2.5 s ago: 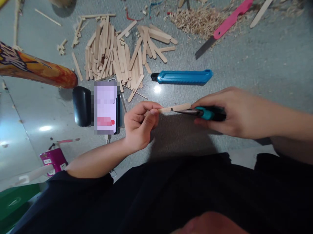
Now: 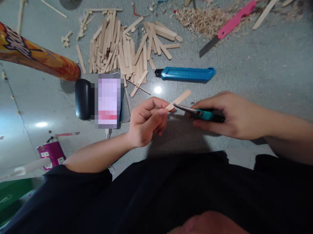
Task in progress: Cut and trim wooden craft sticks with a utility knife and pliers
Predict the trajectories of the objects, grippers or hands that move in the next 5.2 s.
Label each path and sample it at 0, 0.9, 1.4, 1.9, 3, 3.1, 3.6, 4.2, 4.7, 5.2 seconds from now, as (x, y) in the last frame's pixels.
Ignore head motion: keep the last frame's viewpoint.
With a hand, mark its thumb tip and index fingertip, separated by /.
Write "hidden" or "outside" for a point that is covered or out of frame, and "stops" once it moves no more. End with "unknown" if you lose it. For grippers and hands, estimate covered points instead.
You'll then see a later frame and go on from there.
teal-handled needle-nose pliers: (201, 114) (196, 116) (194, 116) (201, 114) (199, 119) (197, 120) (198, 109) (195, 100) (197, 100) (202, 89)
notched wooden craft stick: (175, 103) (173, 106) (169, 103) (174, 108) (169, 115) (167, 114) (170, 101) (163, 96) (167, 97) (170, 105)
left hand: (169, 109)/(171, 113) (166, 108)/(167, 116) (166, 104)/(164, 112) (171, 105)/(167, 115) (174, 114)/(167, 123) (174, 114)/(168, 123) (168, 111)/(165, 123) (164, 97)/(162, 110) (169, 98)/(168, 112) (168, 111)/(170, 121)
right hand: (186, 129)/(195, 127) (187, 128)/(198, 129) (184, 129)/(192, 128) (193, 128)/(197, 125) (192, 133)/(199, 132) (191, 133)/(197, 133) (189, 122)/(189, 117) (192, 107)/(191, 102) (201, 104)/(196, 93) (197, 98)/(196, 95)

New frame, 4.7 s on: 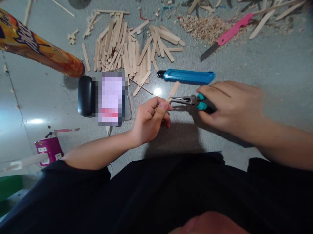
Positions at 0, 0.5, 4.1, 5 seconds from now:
teal-handled needle-nose pliers: (197, 101) (202, 91) (205, 100) (202, 92)
notched wooden craft stick: (170, 97) (172, 103) (175, 100) (161, 88)
left hand: (172, 97)/(169, 111) (171, 109)/(171, 119) (174, 106)/(172, 116) (161, 91)/(163, 101)
right hand: (201, 105)/(196, 95) (197, 99)/(196, 96) (204, 107)/(207, 110) (200, 100)/(200, 90)

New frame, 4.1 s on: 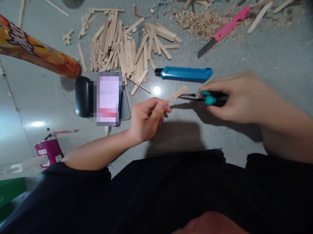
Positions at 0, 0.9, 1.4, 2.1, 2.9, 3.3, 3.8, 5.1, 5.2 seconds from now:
teal-handled needle-nose pliers: (203, 98) (201, 89) (217, 71) (204, 88) (189, 98) (233, 64) (193, 96) (223, 65) (222, 66)
notched wooden craft stick: (173, 98) (158, 87) (162, 90) (168, 98) (163, 94) (167, 97) (164, 93) (168, 107) (169, 106)
left hand: (171, 104)/(170, 114) (157, 89)/(160, 99) (164, 94)/(162, 98) (164, 103)/(164, 105) (168, 98)/(163, 102) (169, 99)/(164, 108) (166, 97)/(162, 105) (171, 107)/(157, 125) (170, 106)/(160, 125)
right hand: (203, 104)/(205, 107) (198, 97)/(198, 87) (210, 80)/(210, 70) (200, 96)/(197, 88) (192, 101)/(184, 94) (224, 76)/(220, 74) (195, 100)/(186, 91) (218, 78)/(219, 64) (217, 77)/(218, 65)

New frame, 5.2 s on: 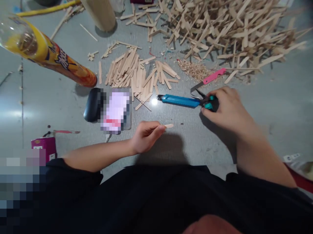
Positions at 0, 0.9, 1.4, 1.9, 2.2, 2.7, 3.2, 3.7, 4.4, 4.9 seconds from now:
notched wooden craft stick: (165, 127) (169, 141) (170, 149) (157, 121) (161, 132) (154, 112) (161, 120) (163, 122) (167, 126) (170, 126)
cross of two wooden craft sticks: (143, 102) (143, 102) (143, 102) (164, 117) (164, 125) (176, 114) (172, 127) (173, 128) (166, 131) (168, 131)
left hand: (166, 128)/(156, 140) (169, 143)/(162, 144) (170, 154)/(161, 149) (157, 119)/(156, 117) (168, 123)/(160, 125) (152, 116)/(156, 121) (160, 125)/(160, 130) (161, 129)/(161, 131) (165, 130)/(163, 132) (167, 133)/(165, 135)
right hand: (204, 108)/(204, 100) (170, 111)/(167, 111) (152, 97)/(151, 100) (169, 128)/(175, 124) (165, 130)/(166, 130) (179, 114)/(176, 121) (177, 126)/(175, 126) (175, 130)/(174, 129) (167, 133)/(168, 133) (163, 136)/(170, 134)

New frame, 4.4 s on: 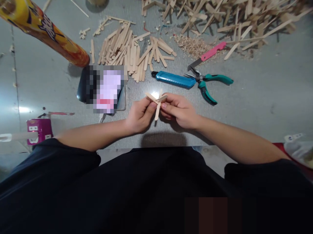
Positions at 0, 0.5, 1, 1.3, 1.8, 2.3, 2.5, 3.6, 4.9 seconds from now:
notched wooden craft stick: (159, 99) (163, 101) (164, 102) (165, 105) (163, 97) (162, 95) (162, 91) (161, 93) hidden
cross of two wooden craft sticks: (158, 104) (160, 105) (161, 105) (161, 108) (160, 101) (157, 100) (158, 96) (159, 98) hidden
left hand: (157, 104)/(157, 110) (159, 107)/(159, 113) (160, 107)/(158, 115) (161, 110)/(157, 119) (159, 103)/(161, 109) (160, 101)/(158, 113) (161, 101)/(160, 108) (158, 100)/(155, 94) (155, 100)/(158, 100)
right hand: (158, 104)/(161, 109) (155, 110)/(163, 111) (158, 110)/(162, 111) (155, 110)/(164, 113) (160, 103)/(160, 105) (160, 102)/(158, 112) (162, 100)/(158, 105) (162, 98)/(159, 100) (217, 27)/(214, 38)

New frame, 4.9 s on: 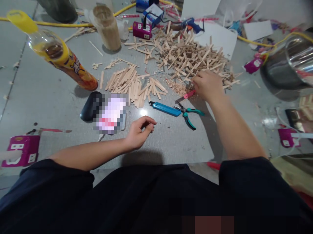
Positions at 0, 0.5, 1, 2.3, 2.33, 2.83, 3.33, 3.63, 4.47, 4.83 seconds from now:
teal-handled needle-nose pliers: (187, 112) (187, 112) (187, 112) (204, 122) (205, 121) (242, 130) stops
blue utility knife: (165, 109) (165, 109) (165, 109) (190, 104) (189, 104) (195, 112) (196, 112) stops
left hand: (153, 124)/(155, 125) (153, 124)/(155, 125) (153, 124)/(155, 125) (155, 138)/(151, 139) (156, 136)/(154, 137) (172, 135)/(173, 131) (160, 89)/(165, 86) (153, 93)/(155, 95) (152, 91)/(153, 92) (148, 90)/(151, 93)
right hand: (193, 80)/(191, 85) (191, 78)/(191, 85) (192, 84)/(188, 81) (181, 113)/(185, 105) (181, 113)/(185, 106) (187, 117)/(193, 114) unknown

